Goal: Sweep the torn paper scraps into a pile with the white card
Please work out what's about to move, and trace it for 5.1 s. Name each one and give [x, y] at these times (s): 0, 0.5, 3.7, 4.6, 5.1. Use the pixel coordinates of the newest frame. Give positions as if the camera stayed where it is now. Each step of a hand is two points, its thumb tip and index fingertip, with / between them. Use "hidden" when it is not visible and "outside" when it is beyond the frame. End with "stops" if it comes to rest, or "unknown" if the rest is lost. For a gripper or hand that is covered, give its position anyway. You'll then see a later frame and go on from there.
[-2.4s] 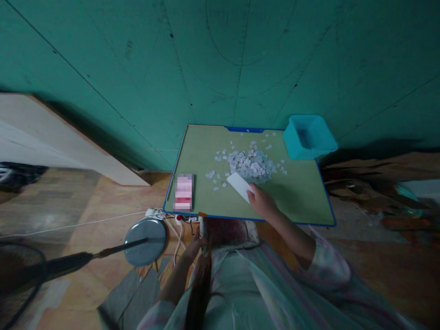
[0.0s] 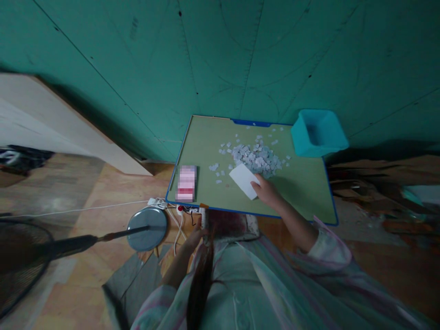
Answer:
white card: [245, 181] [240, 190] [235, 172] [236, 171] [241, 168]
right hand: [252, 183]/[251, 178] [249, 190]/[243, 185] [247, 178]/[238, 173] [247, 175]/[238, 170] [251, 173]/[243, 168]

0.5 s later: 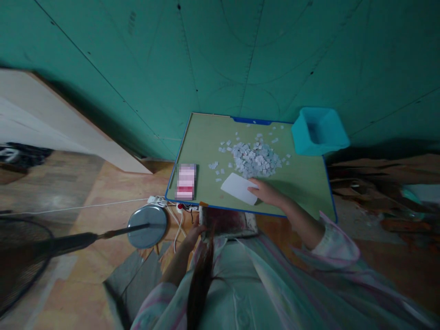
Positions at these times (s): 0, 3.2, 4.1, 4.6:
white card: [240, 189] [234, 171] [236, 169] [241, 166]
right hand: [248, 188]/[243, 183] [247, 176]/[237, 172] [246, 173]/[237, 168] [250, 171]/[243, 166]

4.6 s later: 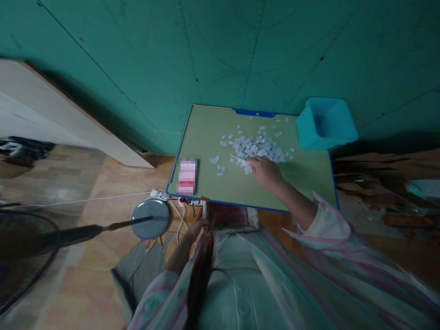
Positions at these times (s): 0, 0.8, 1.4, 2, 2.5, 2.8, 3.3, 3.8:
white card: [243, 160] [236, 173] [237, 173] [233, 177] [236, 172] [241, 174] [235, 171] [237, 183]
right hand: [253, 166]/[245, 161] [245, 177]/[238, 174] [248, 178]/[240, 175] [246, 180]/[237, 177] [250, 176]/[241, 174] [253, 177]/[243, 174] [247, 171]/[239, 168] [249, 183]/[240, 180]

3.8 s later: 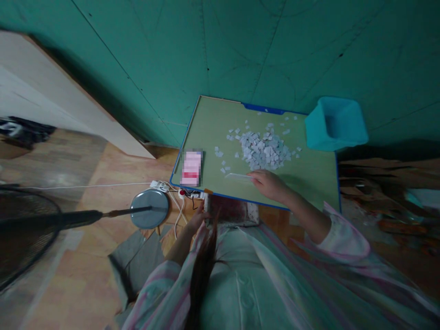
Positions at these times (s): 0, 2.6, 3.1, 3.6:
white card: [241, 178] [234, 187] [236, 176] [232, 184]
right hand: [253, 178]/[244, 175] [246, 192]/[237, 188] [245, 177]/[240, 174] [242, 183]/[235, 179]

